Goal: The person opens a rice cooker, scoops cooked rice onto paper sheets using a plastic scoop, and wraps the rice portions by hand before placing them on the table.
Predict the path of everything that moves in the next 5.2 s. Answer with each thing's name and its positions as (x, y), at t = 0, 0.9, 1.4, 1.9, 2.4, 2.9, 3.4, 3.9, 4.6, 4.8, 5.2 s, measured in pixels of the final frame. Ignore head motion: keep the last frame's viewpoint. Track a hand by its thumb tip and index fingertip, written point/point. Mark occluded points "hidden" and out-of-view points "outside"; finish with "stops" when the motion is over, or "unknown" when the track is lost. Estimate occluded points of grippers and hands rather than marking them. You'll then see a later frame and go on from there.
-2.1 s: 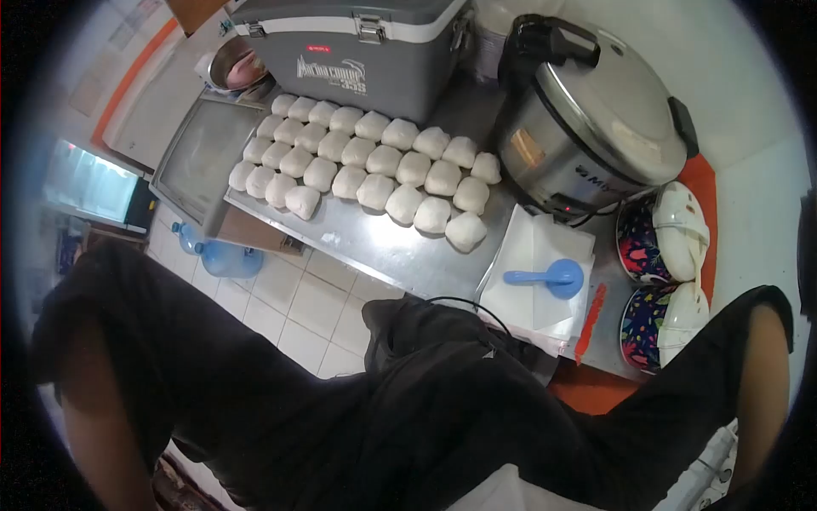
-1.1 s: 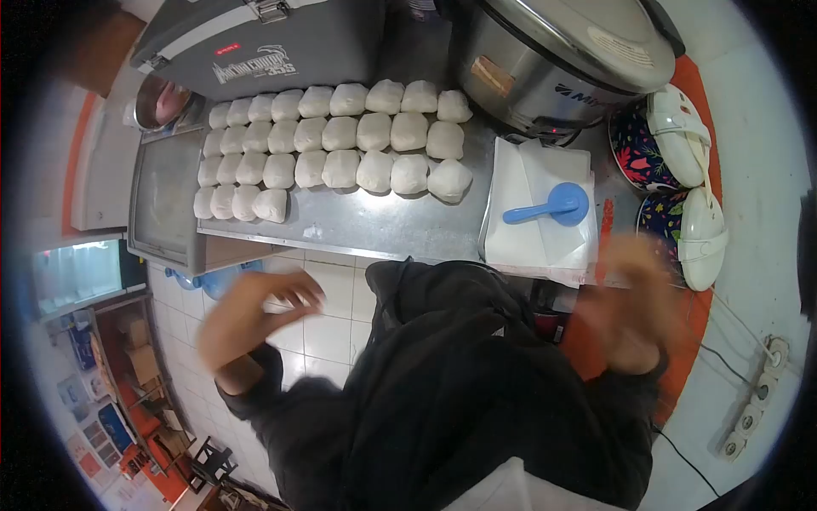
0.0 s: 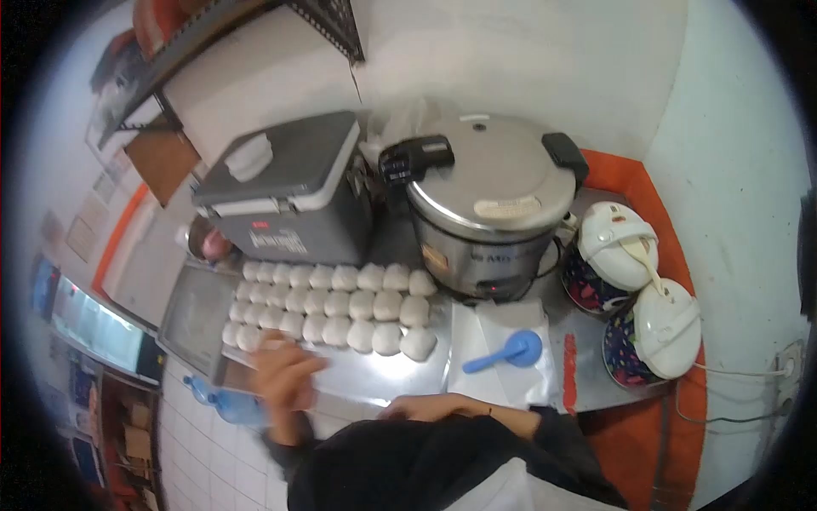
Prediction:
round metal rice cooker lid: (492, 169) (493, 175) (578, 117) (648, 156) (653, 139) stops
blue plastic scoop: (514, 350) (514, 350) (514, 350) (509, 341) (548, 312) (561, 338) (560, 337) (563, 339) (555, 348) (560, 347) (561, 173)
white wrapping paper sheet: (498, 351) (498, 351) (498, 351) (498, 351) (498, 351) (498, 351) (506, 345) (513, 342) (497, 340) (489, 337) (489, 337)
left hand: (302, 355)/(305, 356) (416, 126)/(414, 142) (454, 149)/(458, 143) (498, 366)/(488, 358) (542, 359)/(537, 340) (522, 365)/(518, 347) (520, 358)/(535, 349) (499, 356)/(508, 353) (454, 343)/(446, 324) (462, 341)/(460, 318) (414, 234)/(384, 210)
right hand: (391, 426)/(376, 422) (477, 239)/(475, 206) (595, 105)/(621, 86) (699, 126)/(699, 127) (535, 335)/(532, 330) (544, 356)/(560, 350) (548, 356)/(557, 354) (553, 357)/(559, 356) (539, 363)/(549, 362) (547, 360)/(563, 353) (563, 199)/(566, 173)

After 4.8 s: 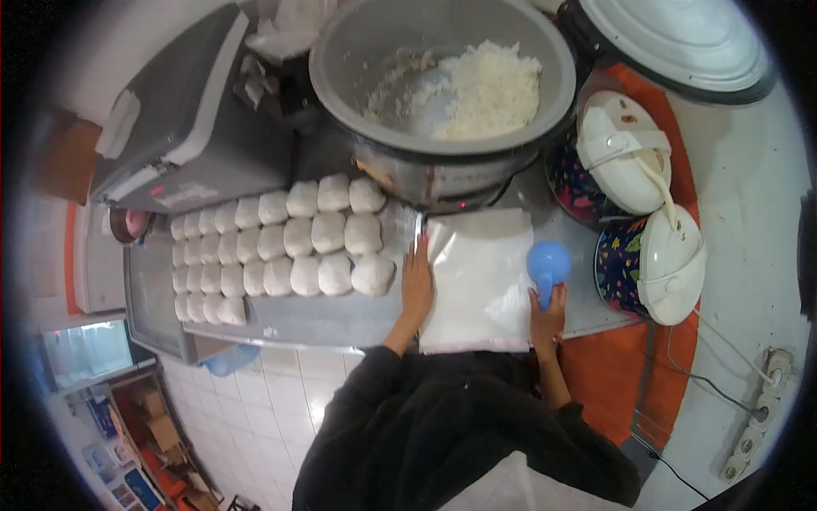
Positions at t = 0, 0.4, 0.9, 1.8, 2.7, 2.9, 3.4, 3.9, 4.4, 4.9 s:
blue plastic scoop: (548, 268) (565, 45) (511, 60) (494, 90) (462, 81) (420, 119) (395, 103) (393, 133) (394, 116) (449, 84)
left hand: (427, 265)/(421, 237) (330, 160)/(278, 133) (337, 137)/(307, 103) (352, 147)/(305, 102) (311, 120)/(303, 105) (348, 154)/(307, 113) (353, 155)/(309, 119) (350, 153)/(301, 119) (351, 143)/(302, 105) (349, 143)/(293, 102)
right hand: (533, 288)/(552, 279) (583, 98)/(586, 56) (531, 54)/(503, 30) (530, 80)/(513, 74) (484, 68)/(465, 65) (435, 128)/(414, 110) (415, 99)/(398, 80) (421, 125)/(391, 106) (421, 123)/(393, 79) (454, 116)/(439, 117)

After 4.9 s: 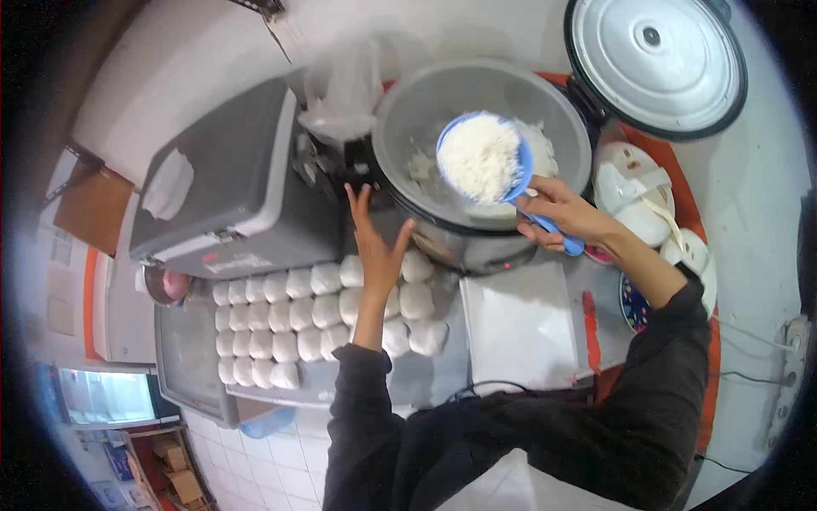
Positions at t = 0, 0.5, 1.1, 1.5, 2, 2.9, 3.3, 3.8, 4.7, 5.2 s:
blue plastic scoop: (495, 166) (540, 319) (530, 314) (491, 123) (477, 152) stops
portion of cooked white rice: (480, 156) (529, 315) (530, 318) (531, 321) (531, 321) (531, 321) (531, 321) hidden hidden hidden
left hand: (421, 223)/(369, 185) (502, 363)/(492, 311) (500, 359)/(486, 307) (508, 307)/(505, 296) (516, 289)/(520, 284) (535, 306)/(547, 298) (538, 317)/(551, 305) (537, 333)/(547, 313) (486, 314)/(484, 302) (488, 344)/(495, 327)
right hand: (518, 201)/(501, 200) (554, 328)/(549, 314) (566, 320)/(546, 307) (562, 139)/(550, 105) (557, 272)/(561, 268) (561, 322)/(563, 314) (568, 334)/(564, 326) (563, 356)/(558, 344) (549, 303)/(551, 291) (550, 326)/(546, 317)

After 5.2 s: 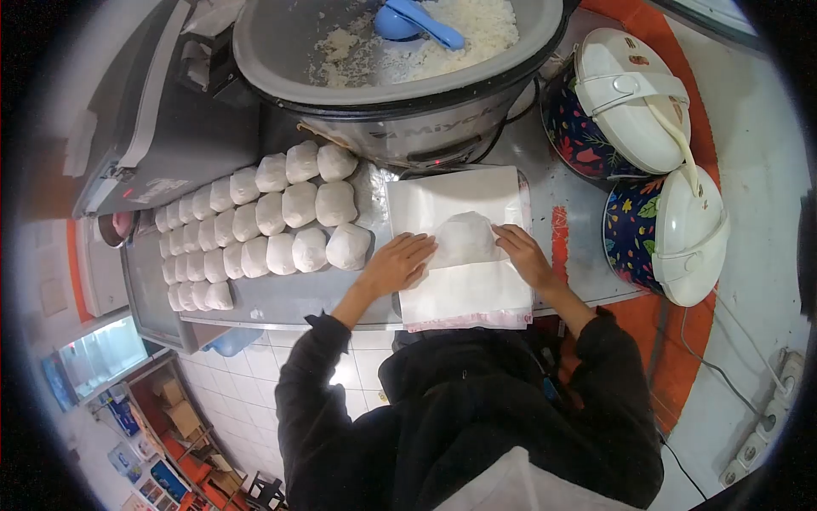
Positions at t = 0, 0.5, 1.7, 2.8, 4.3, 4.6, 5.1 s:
blue plastic scoop: (408, 20) (408, 20) (408, 20) (408, 20) (401, 19) (406, 21) outside
white wrapping paper sheet: (465, 240) (465, 234) (320, 317) (241, 295) stops
left hand: (421, 261)/(430, 241) (438, 228)/(438, 220) (334, 335)/(305, 296) outside (157, 127)/(164, 111) (236, 69)/(227, 72) (231, 70)/(223, 77)
right hand: (504, 248)/(498, 236) (495, 226)/(487, 208) (342, 283)/(334, 282) unknown

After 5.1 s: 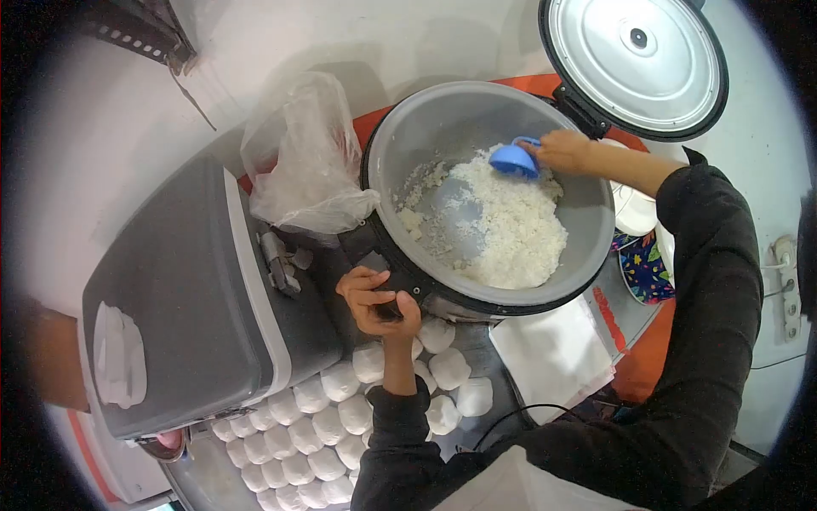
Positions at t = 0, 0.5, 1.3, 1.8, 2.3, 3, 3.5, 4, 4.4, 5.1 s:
blue plastic scoop: (514, 160) (496, 216) (452, 270) (449, 270) (460, 205) (575, 329) (548, 346) hidden hidden hidden
portion of cooked white rice: hidden hidden hidden hidden (447, 203) (568, 331) (558, 340) (550, 348) stops
left hand: (407, 281)/(390, 289) (403, 283)/(388, 287) (400, 287)/(381, 293) (397, 284)/(385, 289) (403, 286)/(388, 286) (544, 389)/(528, 349) (541, 386)/(525, 345) (590, 442)/(587, 442) (579, 487)/(578, 474) (563, 469)/(558, 464)
right hand: (543, 158)/(516, 142) (524, 209)/(504, 208) (494, 263)/(458, 246) (496, 269)/(466, 256) (523, 227)/(494, 226) (601, 334)/(590, 319) (583, 340)/(567, 341) (635, 274)/(639, 268) (626, 425)/(619, 424) (602, 432)/(599, 428)

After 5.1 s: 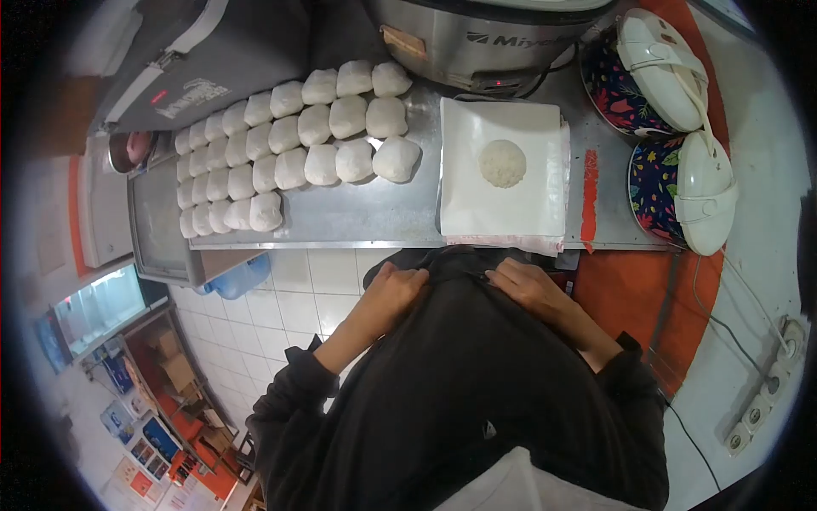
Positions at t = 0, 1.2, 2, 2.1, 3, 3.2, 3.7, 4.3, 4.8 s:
white wrapping paper sheet: (502, 170) (498, 177) (498, 171) (497, 171) (495, 170) (511, 177) (499, 186) (502, 189) (508, 185)
left hand: (425, 291)/(424, 281) (484, 123)/(477, 108) (554, 234)/(565, 222) (553, 235)/(564, 223) (550, 234)/(557, 229) (531, 144)/(540, 108) (509, 134)/(510, 126) (519, 174)/(539, 158) (528, 177)/(541, 158)
right hand: (495, 284)/(495, 274) (558, 119)/(552, 110) (574, 220)/(572, 215) (571, 227)/(571, 222) (541, 114)/(549, 114) (550, 133)/(547, 128) (559, 146)/(563, 140) (548, 217)/(537, 206) (561, 176)/(565, 162)

